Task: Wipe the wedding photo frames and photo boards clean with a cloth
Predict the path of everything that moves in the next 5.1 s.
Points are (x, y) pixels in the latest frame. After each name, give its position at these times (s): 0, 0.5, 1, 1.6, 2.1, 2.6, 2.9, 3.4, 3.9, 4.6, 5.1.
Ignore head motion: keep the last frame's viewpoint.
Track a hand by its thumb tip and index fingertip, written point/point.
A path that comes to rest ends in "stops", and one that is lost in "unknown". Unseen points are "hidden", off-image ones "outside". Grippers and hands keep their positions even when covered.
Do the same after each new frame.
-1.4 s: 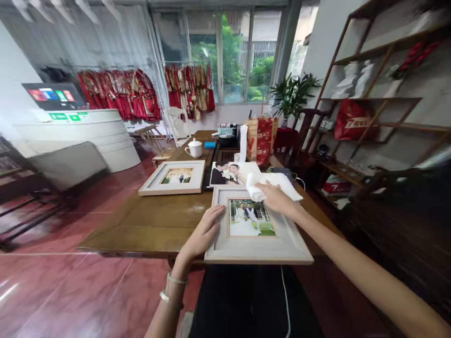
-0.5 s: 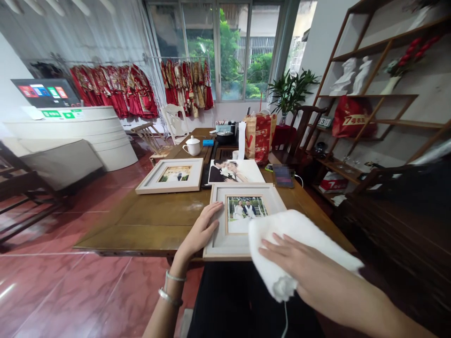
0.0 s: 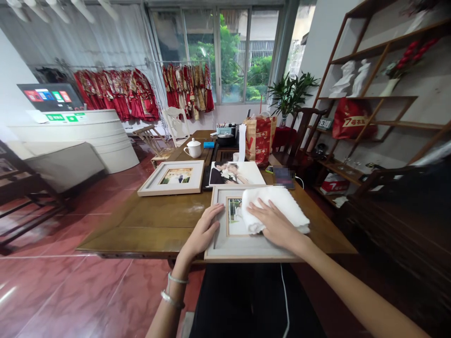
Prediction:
white cleaning cloth: (274, 208) (307, 242) (262, 208) (272, 192) (238, 190) (282, 190) (252, 190) (249, 260) (284, 192) (293, 213) (277, 207)
right hand: (271, 229)/(247, 208) (315, 270)/(269, 240) (262, 230)/(237, 212) (269, 205)/(249, 194) (242, 203)/(220, 197) (276, 199)/(260, 188) (252, 204)/(232, 192) (281, 289)/(224, 285) (280, 203)/(262, 192) (301, 232)/(268, 221) (282, 228)/(252, 212)

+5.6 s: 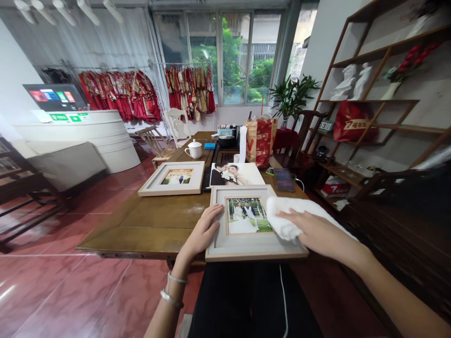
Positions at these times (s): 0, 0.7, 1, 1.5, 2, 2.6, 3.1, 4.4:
white cleaning cloth: (303, 218) (255, 211) (248, 255) (275, 192) (276, 230) (265, 201) (290, 205) (273, 224)
right hand: (307, 234)/(277, 216) (264, 234)/(231, 221) (284, 287)/(226, 278) (270, 205)/(250, 192) (292, 248)/(253, 241) (265, 218)/(241, 203) (295, 219)/(266, 208) (268, 247)/(242, 223)

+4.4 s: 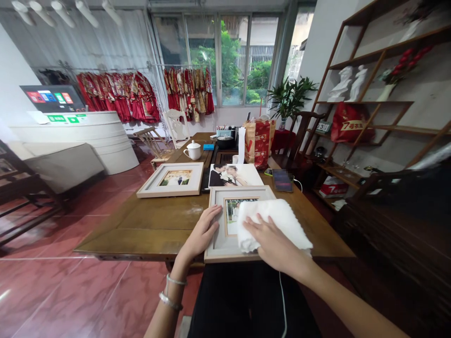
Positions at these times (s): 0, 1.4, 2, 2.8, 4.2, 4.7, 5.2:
white cleaning cloth: (272, 224) (281, 214) (256, 225) (233, 189) (296, 235) (274, 195) (281, 261)
right hand: (267, 248)/(241, 224) (279, 232)/(256, 218) (269, 244)/(235, 237) (233, 203)/(214, 197) (312, 257)/(269, 244) (268, 212)/(251, 195) (298, 299)/(253, 266)

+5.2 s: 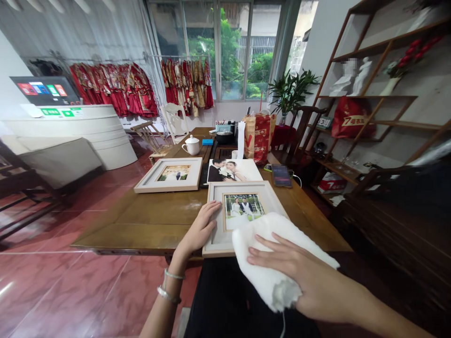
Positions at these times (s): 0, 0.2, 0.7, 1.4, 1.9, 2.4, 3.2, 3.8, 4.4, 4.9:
white cleaning cloth: (278, 256) (273, 226) (262, 196) (267, 190) (252, 228) (262, 187) (281, 240) (277, 251) (261, 211) (292, 215)
right hand: (295, 293)/(250, 262) (273, 249)/(249, 228) (265, 216)/(244, 199) (268, 207)/(250, 190) (272, 250)/(236, 235) (264, 202)/(244, 188) (295, 266)/(251, 246) (291, 279)/(241, 259) (262, 230)/(238, 209) (296, 235)/(263, 219)

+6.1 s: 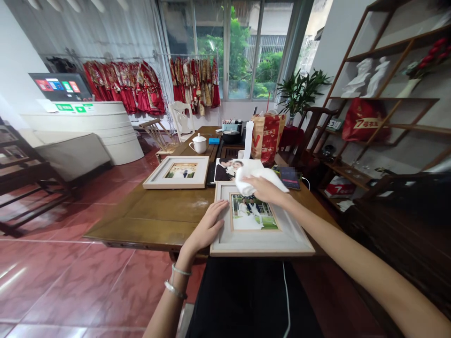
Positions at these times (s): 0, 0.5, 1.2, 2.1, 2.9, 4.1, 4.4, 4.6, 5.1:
white cleaning cloth: (259, 180) (255, 193) (261, 196) (285, 188) (292, 236) (302, 208) (279, 202) (259, 229) (301, 216)
right hand: (258, 191)/(239, 181) (264, 208)/(237, 202) (259, 209)/(238, 197) (280, 198)/(264, 182) (316, 261)/(269, 245) (310, 227)/(276, 208) (275, 221)/(251, 203) (271, 257)/(231, 233) (317, 239)/(276, 222)

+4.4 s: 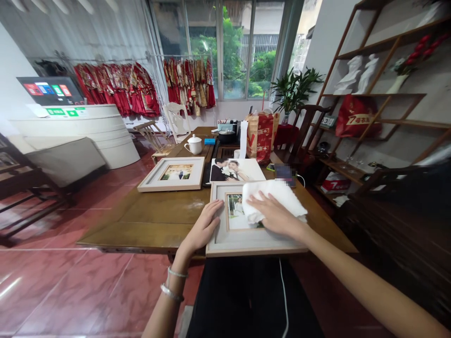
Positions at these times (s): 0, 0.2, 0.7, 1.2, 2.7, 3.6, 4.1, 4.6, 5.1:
white cleaning cloth: (272, 200) (252, 228) (294, 213) (250, 206) (253, 255) (235, 190) (249, 236) (284, 201) (252, 221)
right hand: (269, 219)/(245, 202) (265, 255)/(225, 233) (309, 235)/(270, 220) (259, 227)/(227, 213) (279, 293)/(221, 269) (241, 204)/(218, 198) (267, 269)/(219, 254) (297, 220)/(267, 208) (262, 246)/(228, 230)

